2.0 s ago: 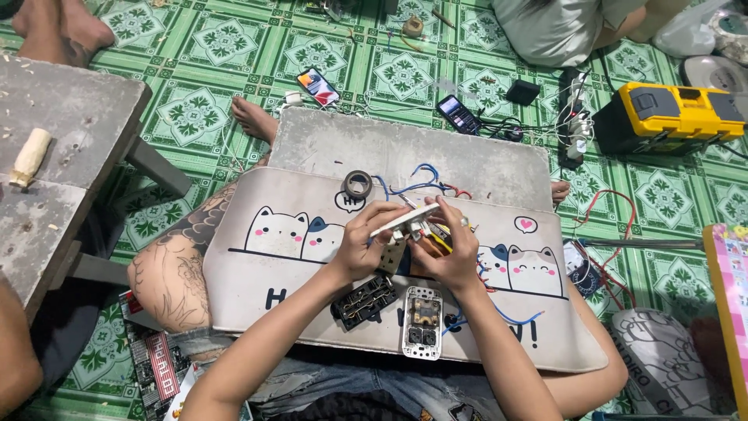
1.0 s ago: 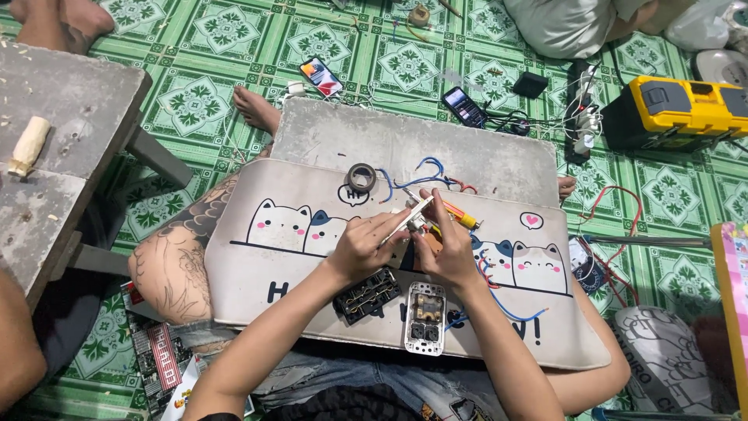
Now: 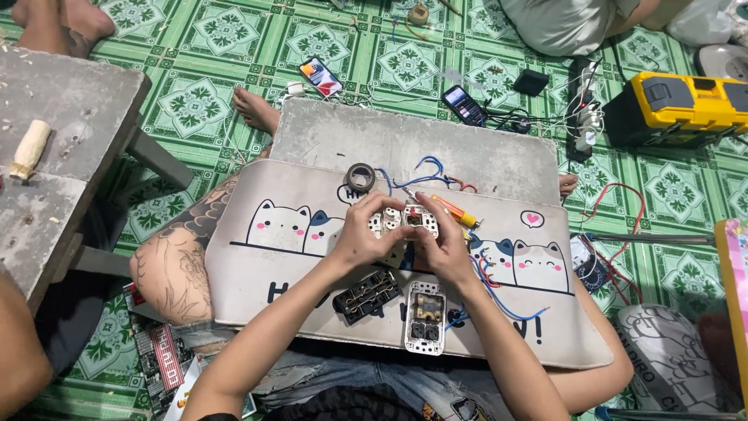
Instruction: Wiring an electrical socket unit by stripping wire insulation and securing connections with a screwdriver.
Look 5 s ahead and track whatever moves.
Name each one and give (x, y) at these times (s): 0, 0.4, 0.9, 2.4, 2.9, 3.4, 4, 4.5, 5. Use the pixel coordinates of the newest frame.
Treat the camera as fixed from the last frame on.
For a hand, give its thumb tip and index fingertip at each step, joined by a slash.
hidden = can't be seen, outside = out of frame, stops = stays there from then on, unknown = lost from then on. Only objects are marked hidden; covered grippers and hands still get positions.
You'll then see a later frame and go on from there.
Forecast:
white switch plate with red part: (403, 221) (406, 229) (407, 229) (413, 211) (400, 202) (350, 191) (366, 295) (358, 284) (341, 280)
yellow utility knife: (465, 235) (465, 235) (465, 235) (465, 235) (465, 235) (465, 235) (465, 235) (465, 235) (447, 226)
white socket frame with dark interior: (425, 318) (425, 318) (425, 318) (425, 318) (425, 318) (425, 318) (425, 318) (407, 265) (407, 262)
black socket base with brass strips: (366, 296) (366, 296) (366, 296) (366, 296) (366, 296) (366, 296) (391, 288) (363, 236) (360, 235)
left hand: (415, 230)/(405, 204) (413, 233)/(403, 217) (412, 237)/(407, 219) (412, 235)/(401, 197) (397, 208)/(390, 183) (329, 167)/(369, 174) (368, 299)/(368, 273) (374, 298)/(354, 278) (348, 290)/(345, 275)
right hand: (417, 229)/(417, 195) (413, 231)/(405, 211) (412, 238)/(408, 213) (408, 242)/(423, 196) (422, 228)/(428, 191) (483, 219)/(470, 215) (483, 329)/(477, 316) (446, 301)/(430, 278) (448, 251)/(473, 237)

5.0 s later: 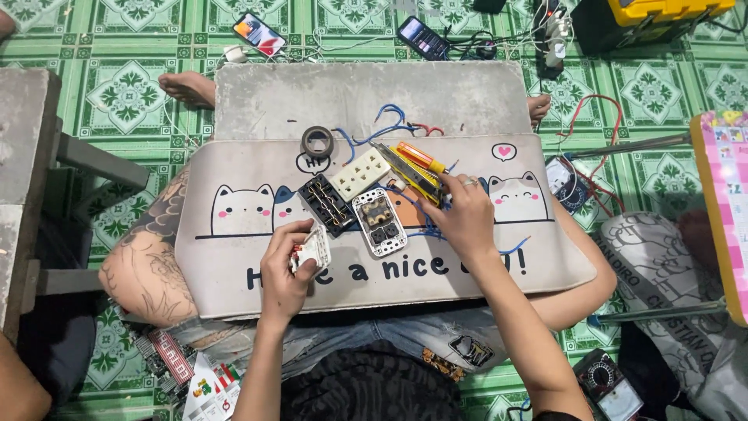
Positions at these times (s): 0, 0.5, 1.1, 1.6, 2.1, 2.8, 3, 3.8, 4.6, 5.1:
white switch plate with red part: (311, 250) (327, 259) (362, 256) (355, 259) (354, 254) (354, 257) (346, 256) stops
yellow utility knife: (410, 174) (472, 155) stops
thin metal screwdriver shaft: (397, 160) (397, 160) (415, 169) (391, 255) (384, 259) (391, 265) (385, 270) stops
left hand: (317, 260)/(317, 243) (345, 280)/(325, 240) (377, 279)/(368, 246) (358, 274)/(356, 245) (359, 271)/(355, 241) (359, 275)/(354, 241) (346, 268)/(343, 231) (330, 275)/(329, 235) (314, 294)/(325, 240) (308, 273)/(320, 251)
right hand: (419, 199)/(442, 180) (481, 176)/(492, 162) (446, 189)/(440, 183) (421, 263)/(412, 258) (417, 265)/(415, 265) (414, 269)/(407, 265) (411, 276)/(408, 274) (404, 275)/(412, 280) (392, 301)/(398, 267) (412, 287)/(408, 265)

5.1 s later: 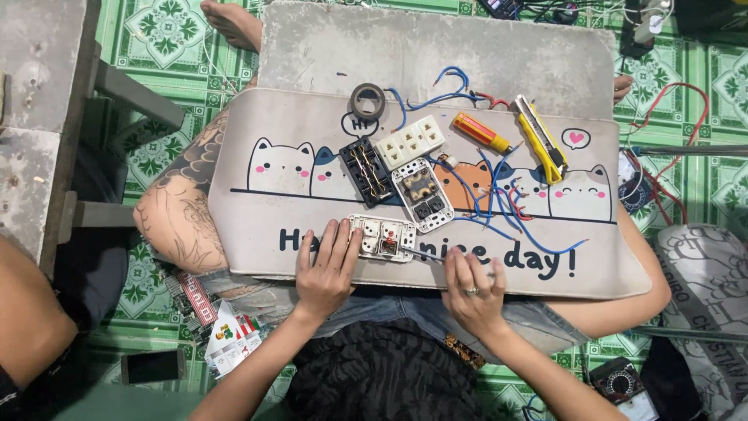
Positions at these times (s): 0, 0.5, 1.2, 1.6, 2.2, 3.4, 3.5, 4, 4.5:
white switch plate with red part: (382, 239) (379, 238) (380, 237) (380, 216) (364, 120) (356, 101) (359, 106) (366, 105) (377, 115)
thin metal screwdriver shaft: (423, 254) (421, 247) (427, 253) (445, 225) (417, 145) (450, 132) (456, 130) (454, 127) (441, 129)
left hand: (342, 249)/(358, 228) (344, 248)/(355, 227) (385, 291)/(362, 223) (383, 233)/(381, 197) (385, 121)/(362, 104) (387, 115)/(347, 99) (380, 111)/(335, 80) (350, 97)/(346, 50) (350, 101)/(388, 82)
right hand: (447, 277)/(447, 254) (449, 261)/(444, 248) (445, 270)/(446, 250) (463, 224)/(459, 224) (450, 147)/(445, 141) (452, 147)/(448, 130) (457, 143)/(453, 126) (465, 137)/(463, 126) (452, 138)/(455, 125)

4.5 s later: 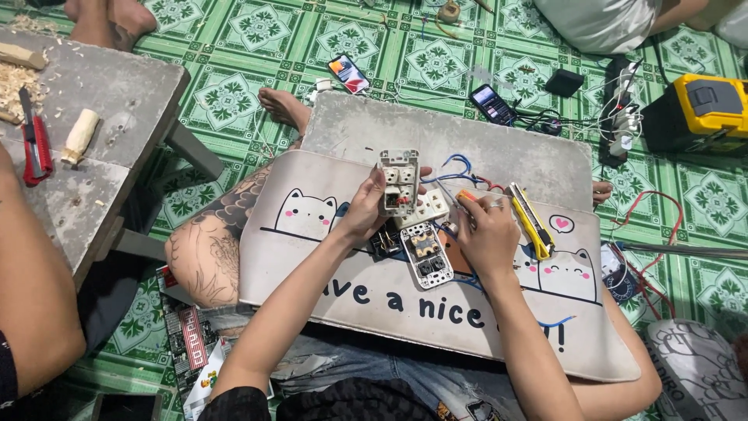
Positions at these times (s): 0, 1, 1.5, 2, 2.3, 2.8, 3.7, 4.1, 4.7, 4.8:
white switch plate with red part: (399, 182) (433, 212) (441, 202) (433, 197) (410, 183) (391, 166) (409, 183) (414, 189) (417, 195) (416, 195)
yellow utility knife: (532, 221) (532, 221) (532, 221) (532, 221) (532, 221) (519, 198) (448, 220) (448, 217) (452, 214) (456, 219)
left hand: (379, 169)/(410, 159) (417, 193)/(449, 181) (428, 216)/(424, 158) (432, 218)/(424, 176) (418, 204)/(393, 173) (397, 180)/(379, 156) (414, 190)/(414, 166) (420, 195)/(422, 173) (422, 199)/(429, 179) (422, 199)/(429, 179)
right hand: (458, 209)/(461, 199) (419, 240)/(427, 223) (445, 221)/(452, 202) (442, 220)/(452, 196) (479, 200)/(478, 192) (509, 203)/(516, 192) (449, 219)/(440, 204) (446, 219)/(438, 204) (449, 223)/(444, 201) (447, 222)/(446, 198)

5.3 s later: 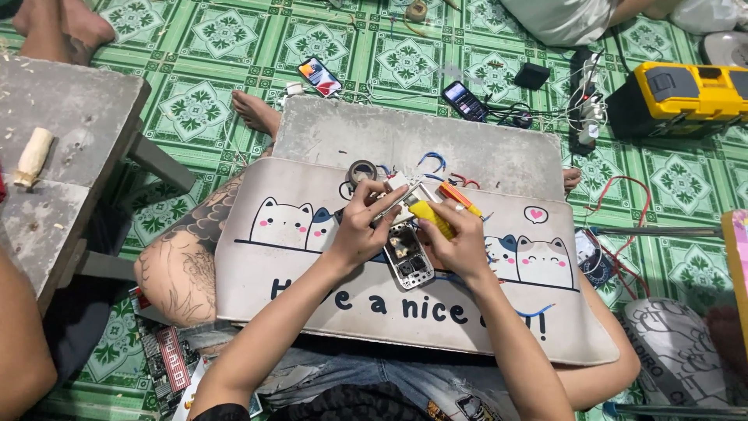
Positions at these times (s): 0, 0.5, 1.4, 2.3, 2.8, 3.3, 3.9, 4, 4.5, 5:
right hand: (421, 222)/(424, 206) (422, 222)/(427, 207) (426, 219)/(432, 197) (423, 220)/(413, 201) (415, 239)/(416, 204) (420, 230)/(420, 200) (420, 228)/(409, 203) (421, 226)/(411, 201) (423, 226)/(425, 198) (430, 233)/(420, 201)

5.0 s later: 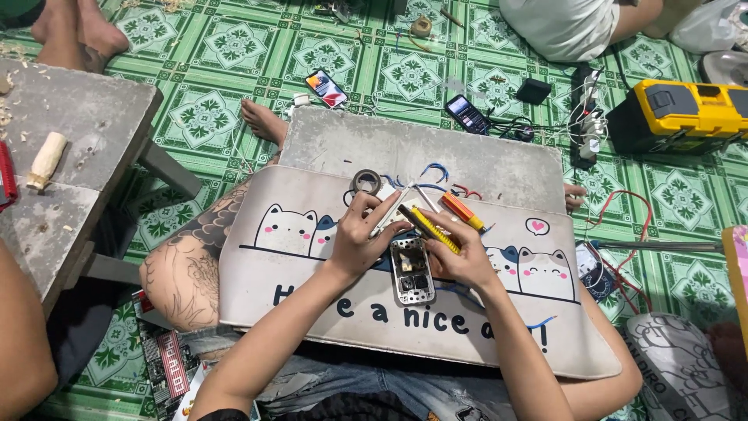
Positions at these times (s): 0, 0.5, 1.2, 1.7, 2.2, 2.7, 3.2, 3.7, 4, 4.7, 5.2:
white switch plate with red part: (390, 209) (386, 212) (393, 213) (390, 212) (383, 213) (382, 212) (372, 204) (384, 215) (382, 214) (386, 215) (378, 212)
yellow utility knife: (431, 229) (429, 222) (426, 226) (417, 221) (426, 219) (428, 225) (419, 224) (423, 234) stops
left hand: (407, 222)/(398, 193) (402, 220)/(394, 193) (411, 223)/(408, 197) (403, 216)/(400, 193) (402, 218)/(393, 195) (400, 218)/(391, 199) (387, 205)/(379, 187) (400, 216)/(397, 195) (403, 219)/(395, 194) (406, 224)/(400, 195) (401, 217)/(390, 191)
right hand: (430, 242)/(420, 211) (430, 236)/(415, 217) (427, 236)/(428, 215) (431, 237)/(415, 209) (429, 234)/(416, 218) (433, 233)/(418, 223) (422, 241)/(434, 201) (435, 229)/(412, 228) (427, 239)/(418, 216) (420, 243)/(418, 218) (422, 238)/(412, 219)

